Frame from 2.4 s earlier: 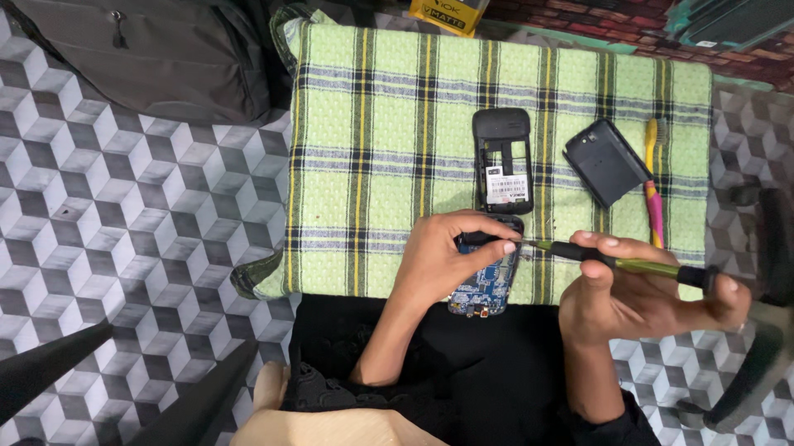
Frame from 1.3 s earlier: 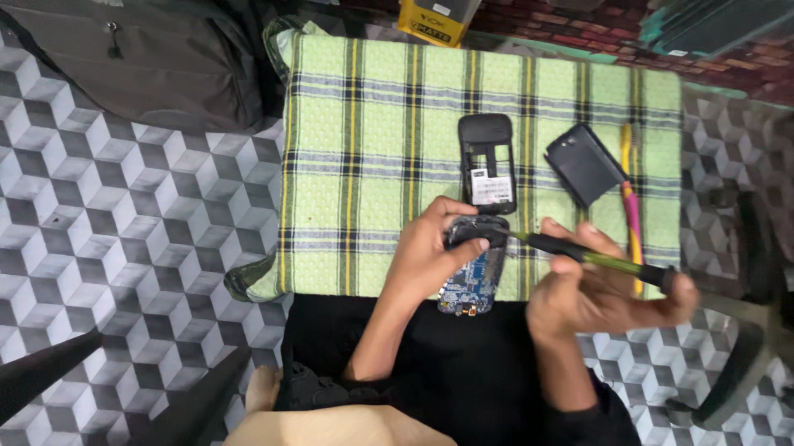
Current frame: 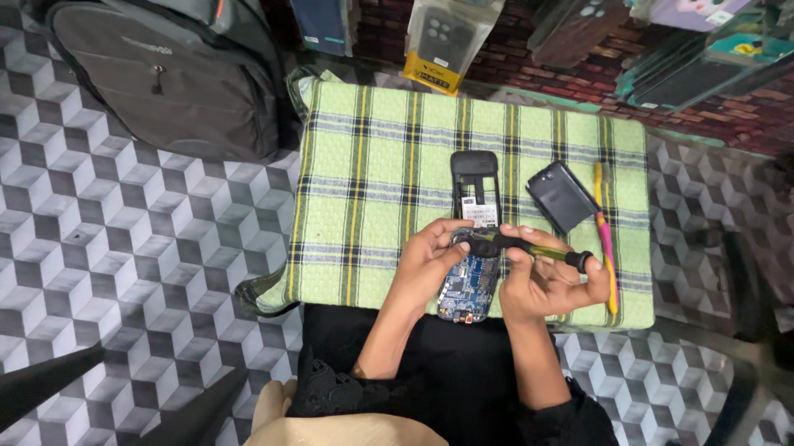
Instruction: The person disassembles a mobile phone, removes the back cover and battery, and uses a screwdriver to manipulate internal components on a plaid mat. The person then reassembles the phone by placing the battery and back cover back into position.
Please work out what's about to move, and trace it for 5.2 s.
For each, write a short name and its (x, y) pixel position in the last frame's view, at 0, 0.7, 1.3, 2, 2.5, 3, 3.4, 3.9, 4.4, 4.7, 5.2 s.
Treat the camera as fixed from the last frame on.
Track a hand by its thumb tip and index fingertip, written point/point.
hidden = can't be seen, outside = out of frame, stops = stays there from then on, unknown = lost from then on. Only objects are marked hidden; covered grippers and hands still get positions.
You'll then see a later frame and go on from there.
black and green screwdriver: (531, 247) (520, 248) (532, 251) (537, 256) (543, 255) (537, 259) (538, 261) (537, 259) (538, 257) (537, 255) (531, 252)
left hand: (467, 249)/(473, 225) (470, 248)/(478, 226) (473, 246)/(475, 222) (465, 233)/(474, 236) (468, 235)/(479, 222) (466, 231)/(476, 237) (468, 232)/(477, 241) (468, 233)/(477, 242) (468, 230)/(479, 235) (474, 255)/(474, 222) (475, 254)/(472, 224)
right hand: (512, 245)/(584, 256) (504, 246)/(573, 255) (512, 251)/(588, 263) (516, 255)/(595, 269) (522, 252)/(594, 269) (516, 258)/(594, 275) (516, 260)/(593, 276) (515, 258)/(586, 273) (520, 258)/(586, 272) (521, 256)/(590, 268) (516, 252)/(584, 260)

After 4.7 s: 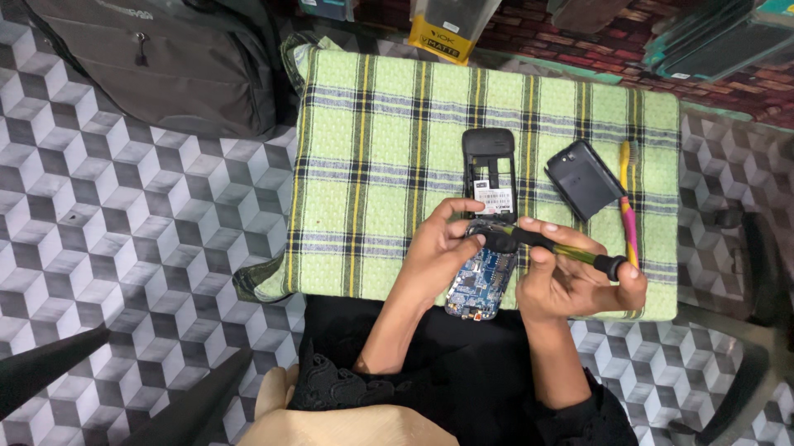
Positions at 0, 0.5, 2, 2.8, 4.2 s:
black and green screwdriver: (553, 247) (547, 243) (526, 233) (528, 238) (534, 235)
right hand: (535, 247)/(613, 262) (529, 242)/(607, 254) (529, 237)/(576, 241) (529, 236)/(576, 248) (530, 241)/(588, 244)

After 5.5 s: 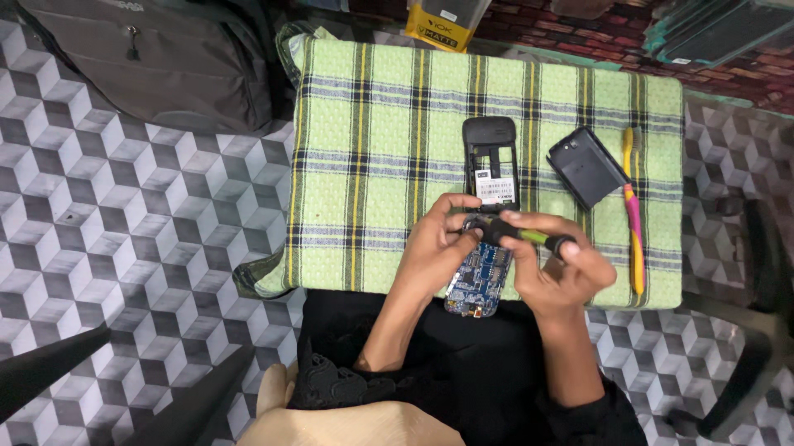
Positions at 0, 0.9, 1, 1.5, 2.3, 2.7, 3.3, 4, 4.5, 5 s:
phone body with blue circuit board: (479, 268) (479, 265) (478, 266) (479, 267) (478, 266) (483, 271) (480, 269) (482, 267) (476, 271) (451, 244)
black and green screwdriver: (521, 233) (524, 226) (525, 227) (529, 219) (527, 226) (533, 222) (524, 222) (529, 222) (518, 211) (590, 202)
left hand: (480, 233)/(480, 202) (477, 233)/(478, 202) (478, 232)/(478, 200) (478, 234)/(477, 202) (477, 230)/(477, 196) (481, 233)/(482, 196) (479, 231)/(478, 198) (478, 230)/(478, 195) (476, 230)/(475, 195) (434, 202)/(426, 178)
right hand: (507, 237)/(568, 240) (512, 230)/(571, 231) (511, 229)/(578, 231) (523, 226)/(580, 219) (518, 230)/(574, 226) (518, 230)/(585, 225) (511, 228)/(578, 227) (526, 230)/(581, 219) (492, 197)/(552, 193) (559, 182)/(615, 154)

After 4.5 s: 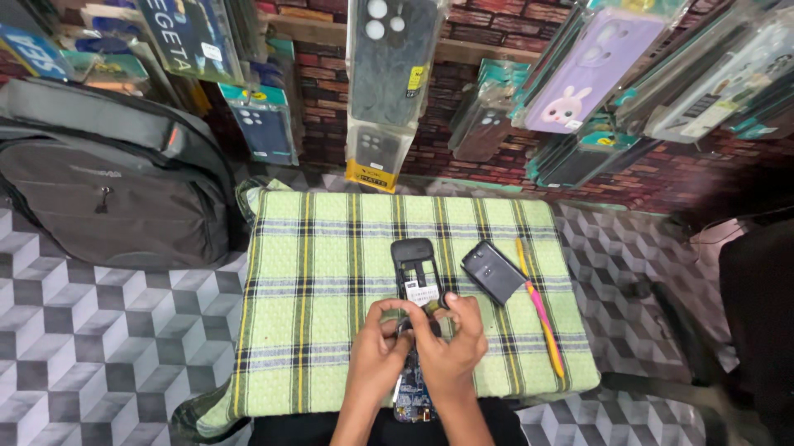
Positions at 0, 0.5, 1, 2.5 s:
phone body with blue circuit board: (416, 374) (389, 352) (375, 341) (377, 333)
black and green screwdriver: (434, 315) (493, 298) hidden hidden
black phone inner frame with white label: (417, 275) (417, 275) (416, 276) (384, 338)
left hand: (410, 335)/(404, 304) (369, 316)/(360, 295) (339, 310)/(334, 293) (348, 306)/(350, 286)
right hand: (414, 305)/(453, 297) (465, 285)/(501, 258) (400, 313)/(443, 265) (365, 382)/(398, 333)

